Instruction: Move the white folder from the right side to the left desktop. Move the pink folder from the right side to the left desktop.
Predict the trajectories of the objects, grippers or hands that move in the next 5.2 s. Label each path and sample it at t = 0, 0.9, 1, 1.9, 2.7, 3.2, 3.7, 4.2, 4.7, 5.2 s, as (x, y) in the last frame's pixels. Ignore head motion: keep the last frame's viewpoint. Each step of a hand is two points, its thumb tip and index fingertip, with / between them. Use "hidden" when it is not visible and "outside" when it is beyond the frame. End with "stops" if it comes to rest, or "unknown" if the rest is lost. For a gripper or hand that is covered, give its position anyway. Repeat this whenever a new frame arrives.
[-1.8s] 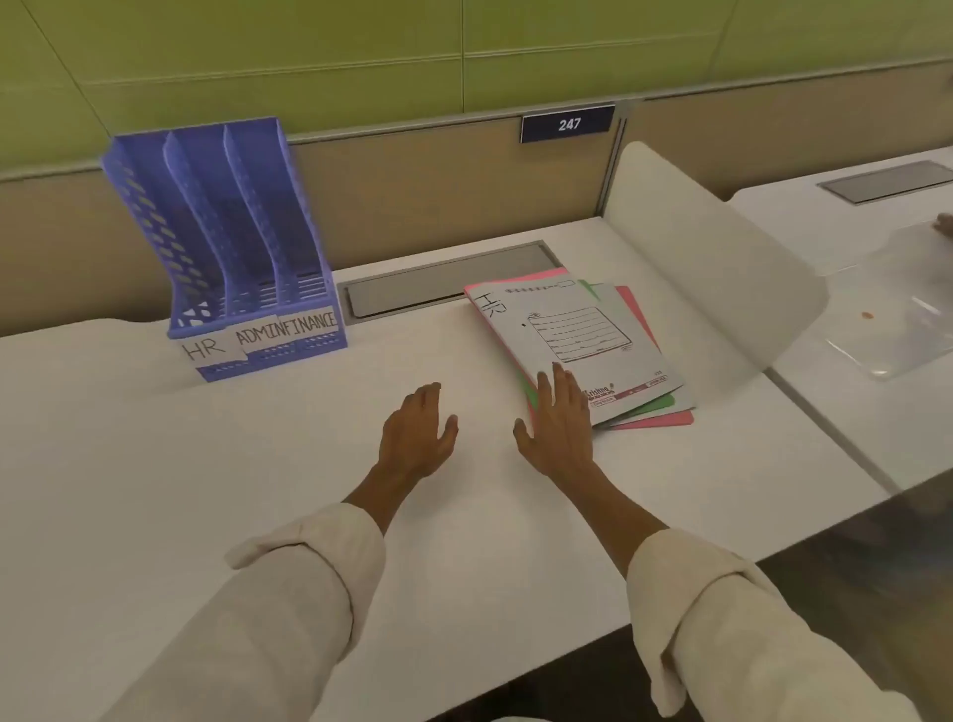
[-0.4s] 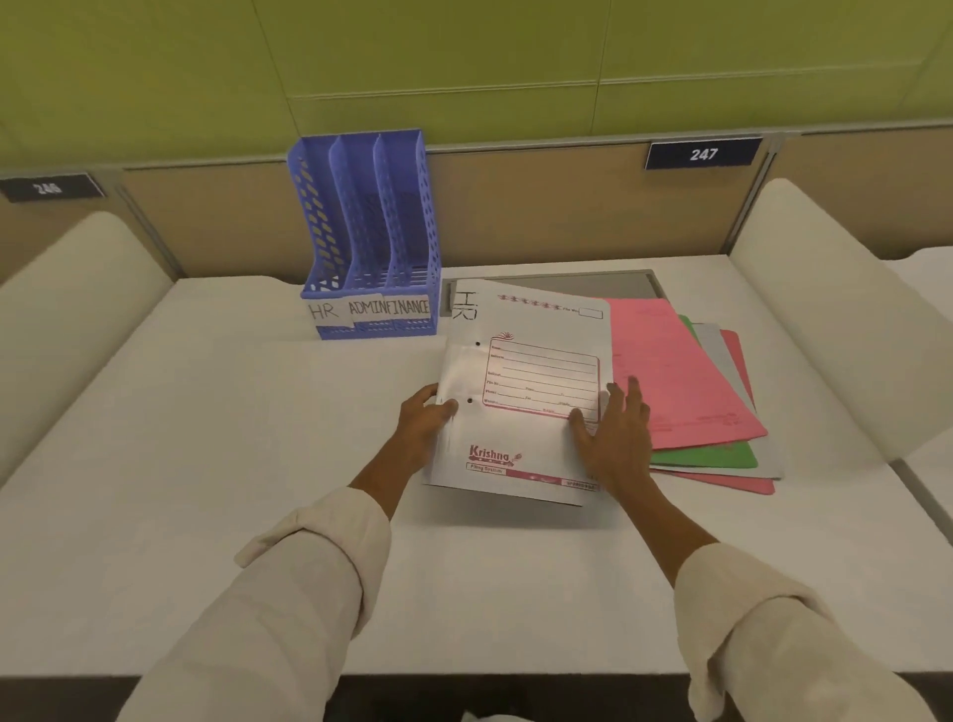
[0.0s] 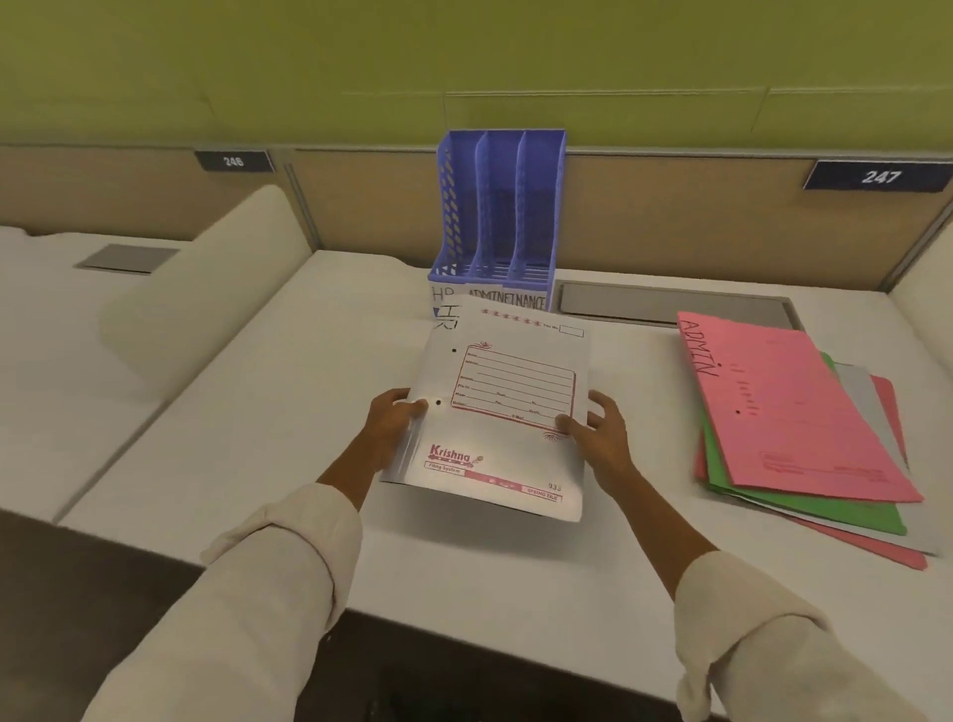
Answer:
white HR folder with red Krishna print: (499, 405) (246, 414) (238, 419) (232, 414) stops
pink ADMIN folder with faint print: (786, 408) (786, 408) (786, 408) (786, 408) (786, 408) (774, 402) (717, 392) (555, 387) (412, 430) (383, 444)
left hand: (425, 404)/(420, 397) (164, 420)/(156, 402) (158, 422)/(154, 405) (324, 410)/(317, 394) (660, 407)/(648, 397) (713, 407)/(695, 409) (646, 396)/(648, 387) (481, 384)/(487, 375) (339, 430)/(345, 425) (312, 448)/(304, 442)
right hand: (555, 420)/(584, 396) (255, 426)/(302, 389) (245, 426)/(293, 392) (353, 422)/(386, 398) (701, 444)/(744, 420) (705, 437)/(718, 418) (688, 426)/(721, 416) (598, 405)/(638, 383) (447, 440)/(481, 413) (403, 456)/(438, 437)

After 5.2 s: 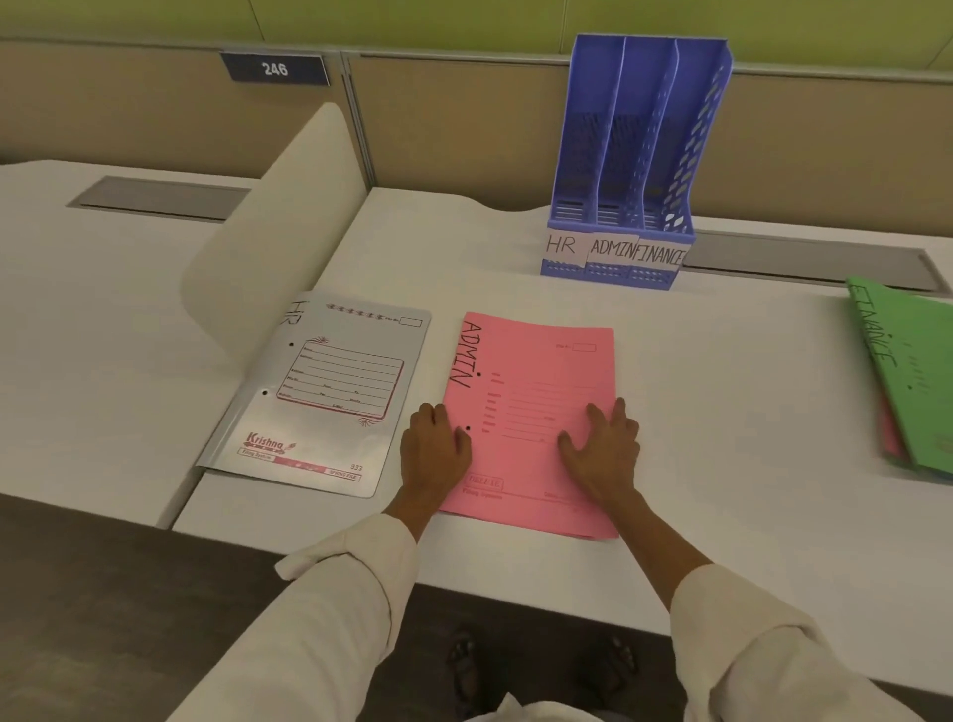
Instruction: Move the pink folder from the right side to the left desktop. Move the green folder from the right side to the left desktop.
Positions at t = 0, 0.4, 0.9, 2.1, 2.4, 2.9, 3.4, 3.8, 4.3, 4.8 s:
green FINANCE folder: (911, 372) (911, 372) (911, 372) (943, 390) outside (873, 351) (734, 432) (738, 452) (757, 449) (757, 449)
left hand: (457, 430)/(442, 423) (466, 446)/(453, 420) (495, 442)/(476, 413) (927, 426)/(896, 416) (919, 433)/(913, 429) (818, 388)/(820, 378) (676, 481)/(672, 479) (677, 504)/(656, 496) (731, 500)/(700, 469) (920, 452)/(893, 435)
right hand: (562, 436)/(591, 413) (555, 445)/(587, 417) (560, 451)/(597, 418) (918, 492)/(925, 453) (934, 464)/(930, 434) (951, 432)/outside (828, 516)/(858, 484) (818, 539)/(845, 520) (816, 535)/(844, 517) (906, 487)/outside

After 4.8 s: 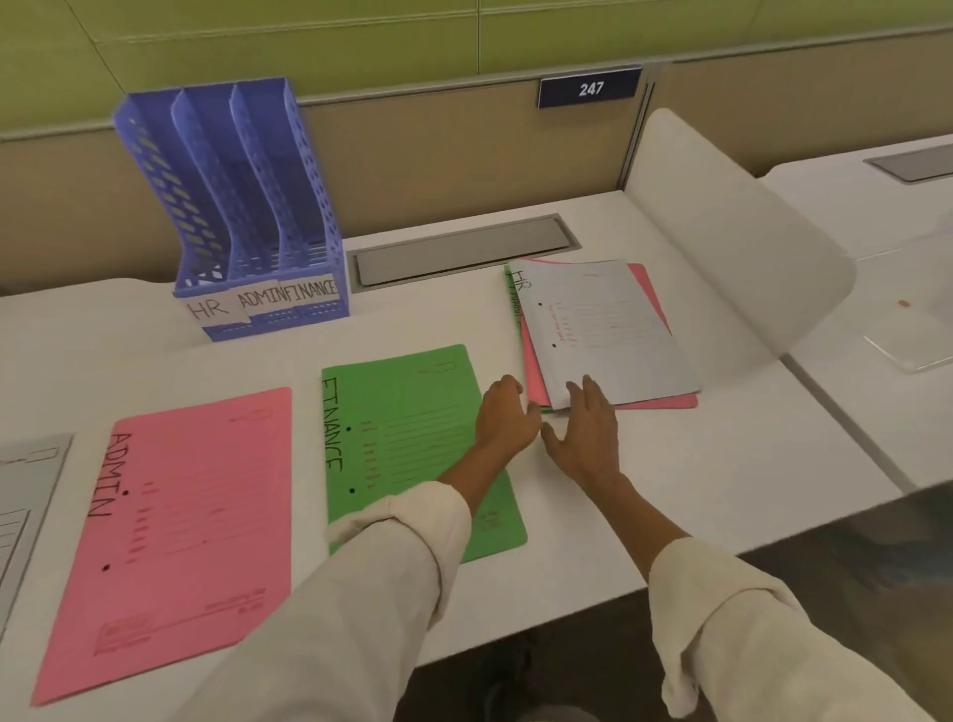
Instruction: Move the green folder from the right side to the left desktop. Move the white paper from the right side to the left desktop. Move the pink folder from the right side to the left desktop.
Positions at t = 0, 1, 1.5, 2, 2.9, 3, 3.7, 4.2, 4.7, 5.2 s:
plain white HR folder with orange print: (600, 330) (573, 324) (407, 338) (193, 433) outside outside outside stops
left hand: (533, 402)/(519, 393) (517, 343)/(502, 331) (341, 377)/(327, 358) (50, 495)/(55, 477) outside outside outside outside (229, 457)/(236, 437) (473, 380)/(462, 370)
right hand: (546, 430)/(573, 391) (563, 360)/(582, 340) (465, 337)/(491, 312) (235, 435)/(257, 399) outside outside outside (13, 570)/(44, 519) (275, 466)/(306, 429) (508, 408)/(531, 381)

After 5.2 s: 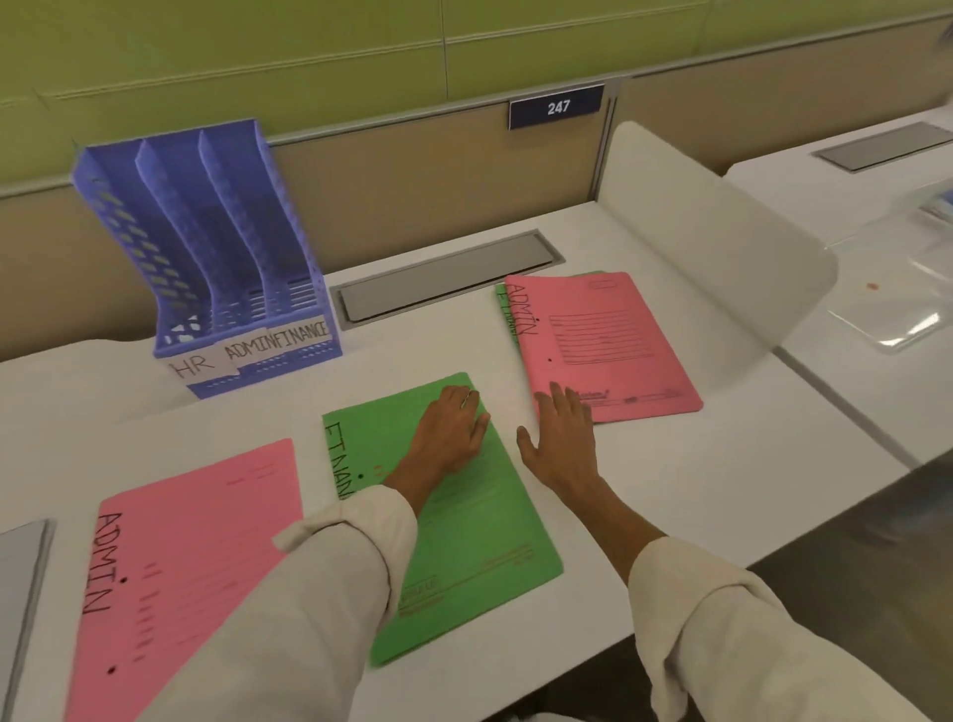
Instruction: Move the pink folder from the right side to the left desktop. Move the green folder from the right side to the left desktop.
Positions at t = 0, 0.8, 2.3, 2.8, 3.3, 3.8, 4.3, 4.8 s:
pink ADMIN folder with black print: (599, 342) (601, 344) (243, 536) (232, 574) (221, 584) (207, 583) stops
left hand: (487, 411)/(471, 400) (556, 386)/(549, 377) (74, 697)/(90, 653) outside outside (293, 574)/(279, 546) (506, 448)/(483, 421) (572, 406)/(539, 383)
right hand: (524, 434)/(543, 403) (565, 399)/(577, 379) (275, 594)/(309, 530) (264, 640)/(306, 573) (254, 659)/(288, 626) (329, 594)/(358, 533) (537, 451)/(554, 418) (597, 413)/(609, 403)

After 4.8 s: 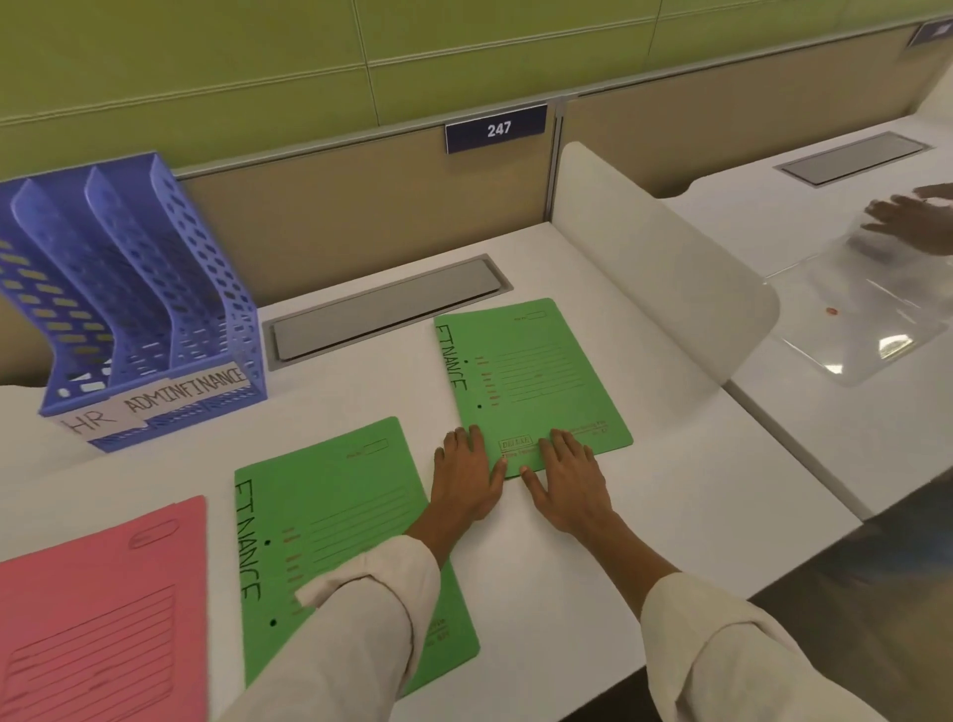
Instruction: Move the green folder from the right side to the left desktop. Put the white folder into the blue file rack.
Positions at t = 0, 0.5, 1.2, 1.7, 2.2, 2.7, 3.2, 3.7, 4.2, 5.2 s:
green FINANCE folder: (529, 384) (528, 380) (374, 467) (341, 559) (356, 550) (359, 519) stops
left hand: (501, 456)/(470, 428) (486, 441)/(486, 426) (293, 591)/(291, 566) outside/(236, 703) (274, 710)/(246, 683) (275, 708)/(235, 640) outside outside outside outside
right hand: (525, 465)/(545, 448) (537, 449)/(552, 436) (431, 527)/(457, 474) (402, 630)/(431, 561) (403, 629)/(436, 572) (332, 634)/(360, 564) (76, 685)/(90, 607) outside outside outside

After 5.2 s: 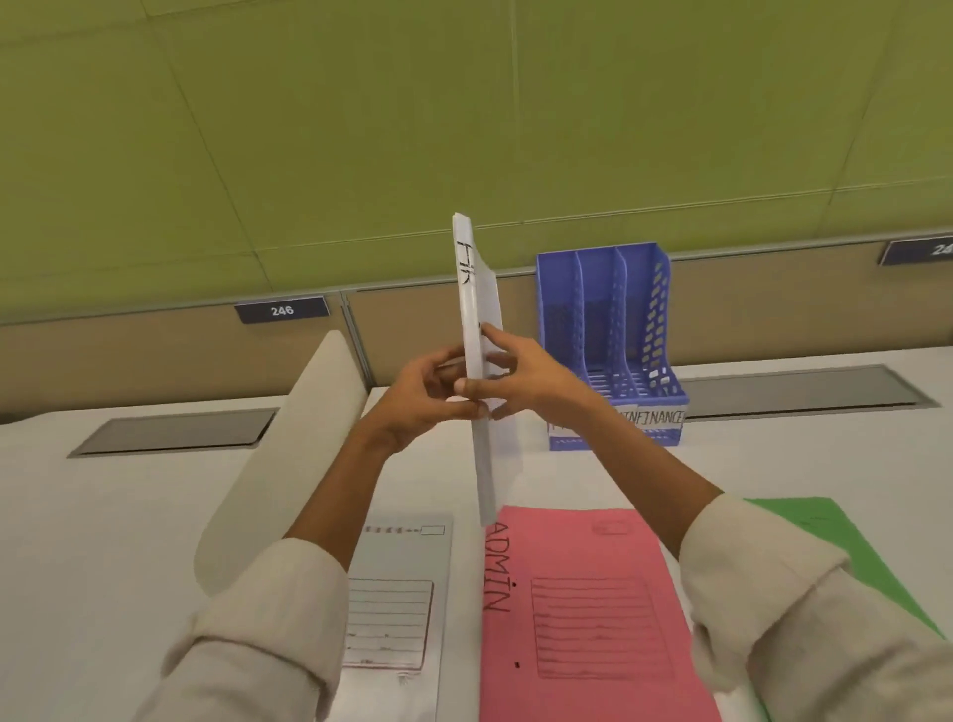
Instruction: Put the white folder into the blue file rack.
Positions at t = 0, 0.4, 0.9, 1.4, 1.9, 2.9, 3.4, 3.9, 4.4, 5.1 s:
white HR folder with red Krishna print: (395, 610) (395, 610) (395, 610) (395, 610) (395, 610) (395, 610) (395, 610) (395, 610) (395, 610) (298, 673)
plain white HR folder with orange print: (482, 365) (562, 277) (565, 263) (563, 277) (562, 276) (563, 311) (562, 310) (568, 318) stops
left hand: (478, 417)/(484, 356) (566, 345)/(562, 283) (573, 336)/(570, 285) (567, 345)/(561, 306) (567, 346)/(563, 306) (573, 397)/(561, 353) (573, 400)/(556, 362) (545, 443)/(510, 413) (389, 566)/(359, 538) (290, 642)/(271, 640)
right hand: (458, 390)/(482, 327) (552, 323)/(554, 257) (557, 324)/(570, 258) (549, 333)/(566, 279) (550, 333)/(569, 278) (549, 372)/(569, 340) (546, 378)/(565, 348) (548, 423)/(573, 384) (405, 560)/(426, 511) (306, 652)/(375, 593)

